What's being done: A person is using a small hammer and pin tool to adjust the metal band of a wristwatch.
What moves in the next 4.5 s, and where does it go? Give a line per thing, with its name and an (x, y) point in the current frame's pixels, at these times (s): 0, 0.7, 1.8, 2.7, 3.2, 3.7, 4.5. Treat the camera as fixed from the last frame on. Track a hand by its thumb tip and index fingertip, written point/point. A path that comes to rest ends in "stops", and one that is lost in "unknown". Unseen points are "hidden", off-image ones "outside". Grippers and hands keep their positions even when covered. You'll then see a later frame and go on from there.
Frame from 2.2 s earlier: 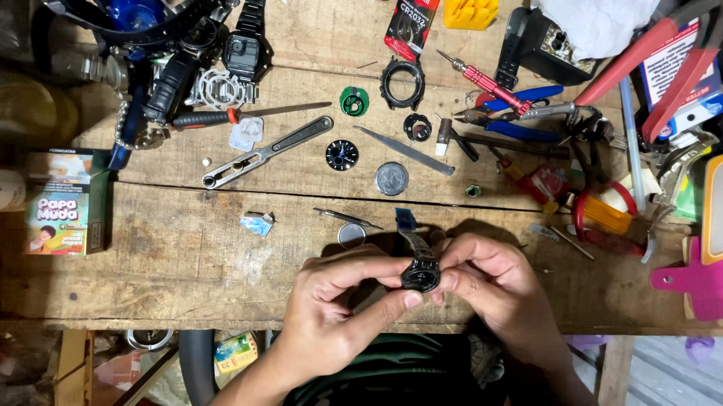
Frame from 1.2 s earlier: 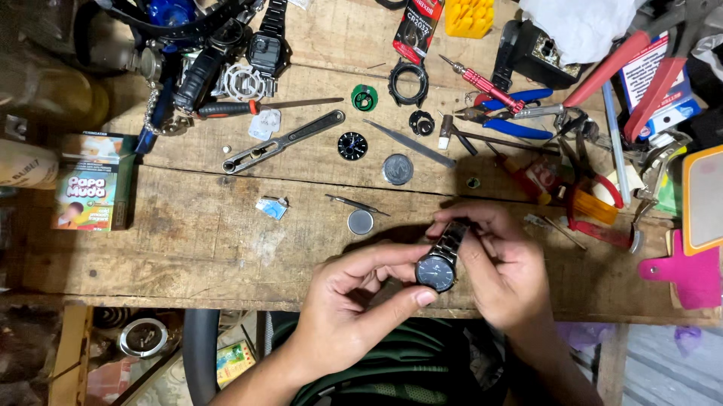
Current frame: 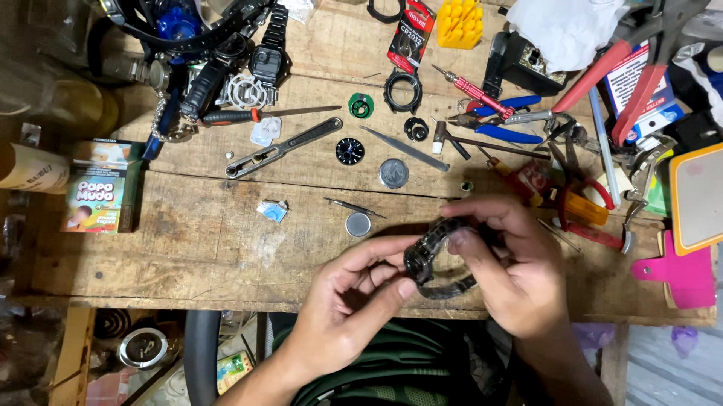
black metal-band wristwatch: (435, 259) (332, 267) (297, 261) (313, 262) (338, 265) (370, 253) (406, 249)
round steel watch case back: (358, 223) (358, 223) (358, 223) (374, 232) (378, 235) hidden hidden
left hand: (412, 288)/(421, 243) (321, 247)/(348, 241) (279, 238)/(330, 210) (300, 237)/(336, 194) (332, 236)/(365, 183) (373, 253)/(353, 173) (408, 260)/(339, 167)
right hand: (456, 234)/(450, 214) (454, 214)/(448, 201) (389, 217)/(386, 194) (376, 252)/(374, 230) (383, 254)/(383, 252) (394, 250)/(397, 237) (425, 238)/(422, 223)

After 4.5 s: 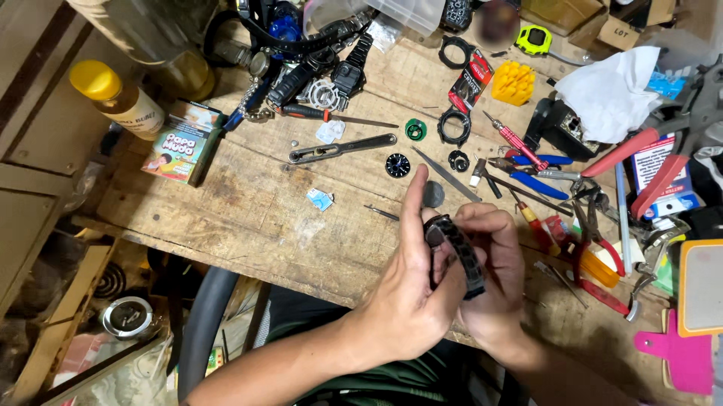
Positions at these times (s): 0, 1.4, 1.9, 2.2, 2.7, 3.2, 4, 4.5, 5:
black metal-band wristwatch: (452, 253) (468, 243) (457, 241) (465, 247) (483, 245) (480, 256) (478, 235) (473, 221) (455, 230)
left hand: (455, 260)/(416, 168) (468, 250)/(481, 221) (466, 250)/(475, 224) (468, 248)/(478, 231) (477, 255)/(482, 219) (470, 257)/(482, 234) (484, 233)/(499, 205) (466, 218)/(476, 191) (456, 214)/(461, 200)
right hand: (465, 250)/(467, 236) (475, 237)/(477, 228) (470, 245)/(475, 226) (476, 246)/(486, 229) (491, 249)/(489, 237) (486, 246)/(486, 239) (484, 235)/(475, 216) (483, 233)/(484, 217) (473, 228)/(479, 212)

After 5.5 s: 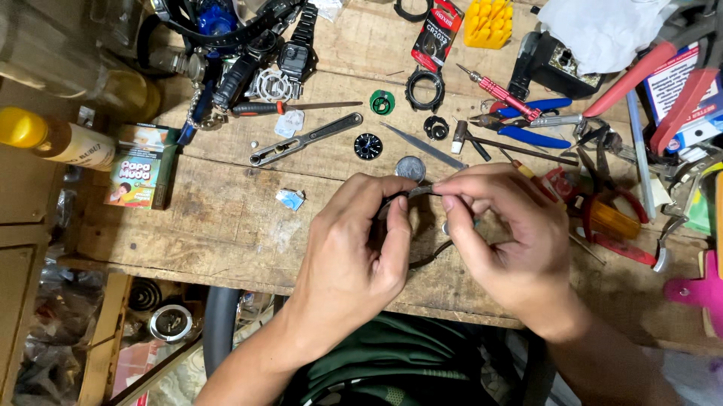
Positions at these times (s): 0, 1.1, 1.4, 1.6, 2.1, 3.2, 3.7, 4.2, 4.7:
black metal-band wristwatch: (409, 214) (418, 218) (413, 220) (416, 222) (419, 229) (431, 219) (438, 211) (442, 210) (424, 196)
left hand: (402, 203)/(414, 190) (412, 210)/(421, 208) (408, 212)/(421, 212) (413, 214)/(425, 212) (412, 213)/(419, 213) (432, 222)/(428, 208) (427, 203)/(429, 197) (437, 210)/(441, 196) (410, 188)/(420, 199)
right hand: (452, 196)/(441, 191) (443, 212)/(452, 208) (433, 206)/(438, 204) (432, 207)/(444, 208) (428, 235)/(432, 218) (444, 210)/(453, 175) (449, 210)/(450, 165) (458, 200)/(448, 188) (439, 228)/(448, 192)

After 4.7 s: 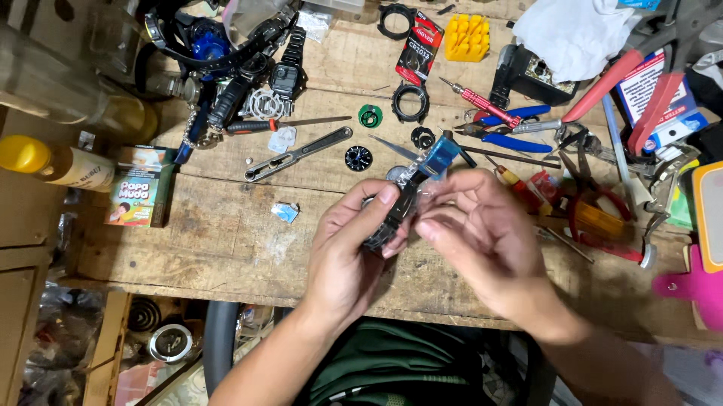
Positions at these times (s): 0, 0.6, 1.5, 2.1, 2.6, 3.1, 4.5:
black metal-band wristwatch: (404, 203) (426, 198) (401, 195) (402, 198) (395, 200) (395, 210) (376, 238)
clear plastic protective film: (427, 196) (449, 196) (434, 207) (444, 197) (416, 203) (410, 208) (456, 186)
left hand: (391, 196)/(402, 206) (393, 223)/(400, 188) (418, 217)/(416, 210) (422, 225)/(419, 207) (414, 208)/(414, 198) (408, 200)/(401, 205) (376, 208)/(380, 188)
right hand: (422, 233)/(428, 199) (440, 210)/(453, 208) (451, 207)/(460, 185) (454, 214)/(443, 187) (435, 210)/(443, 211) (436, 203)/(426, 198) (477, 169)/(455, 163)

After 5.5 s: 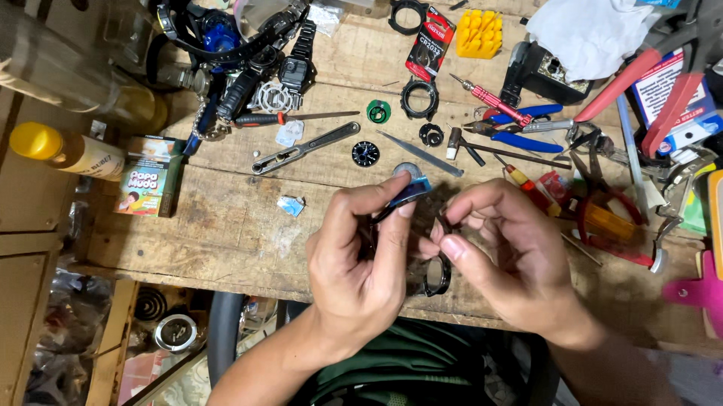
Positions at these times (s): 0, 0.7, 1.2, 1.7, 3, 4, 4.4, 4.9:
black metal-band wristwatch: (413, 235) (425, 243) (438, 249) (444, 245) (453, 240) (454, 232) stops
left hand: (406, 210)/(402, 187) (409, 216)/(404, 197) (417, 222)/(409, 218) (422, 221)/(416, 221) (426, 216)/(415, 230) (425, 212)/(416, 231) (424, 211)/(416, 231) (422, 209)/(410, 227)
right hand: (448, 240)/(451, 223) (461, 242)/(461, 222) (478, 222)/(482, 213) (497, 210)/(507, 207) (499, 201)/(503, 203) (499, 196)/(505, 207) (501, 197)/(505, 208) (498, 201)/(502, 212)

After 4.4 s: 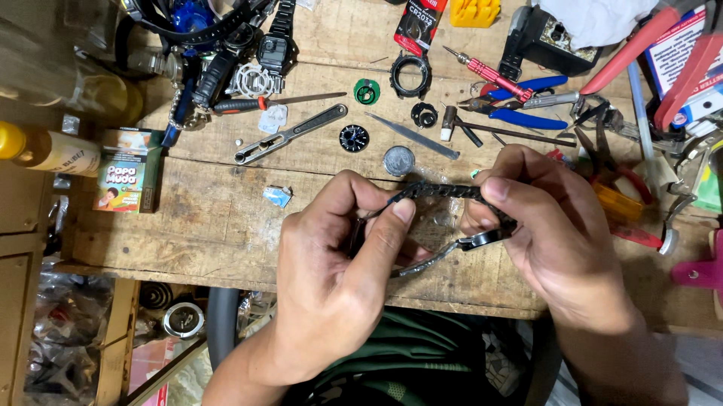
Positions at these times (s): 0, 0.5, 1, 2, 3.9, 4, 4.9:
black metal-band wristwatch: (441, 223) (437, 222) (432, 216) (377, 229) (279, 189) (269, 187) (239, 178)
yellow plastic watch band holder: (474, 11) (474, 11) (474, 11) (474, 11) (446, 9) (433, 30) (308, 229)
left hand: (403, 205)/(395, 227) (401, 202)/(389, 222) (398, 193)/(388, 212) (364, 209)/(347, 146) (289, 232)/(311, 216) (279, 227)/(302, 213) (251, 216)/(275, 204)
right hand: (492, 184)/(496, 196) (488, 188)/(493, 201) (481, 200)/(482, 204) (394, 227)/(386, 232) (468, 25)/outside unknown

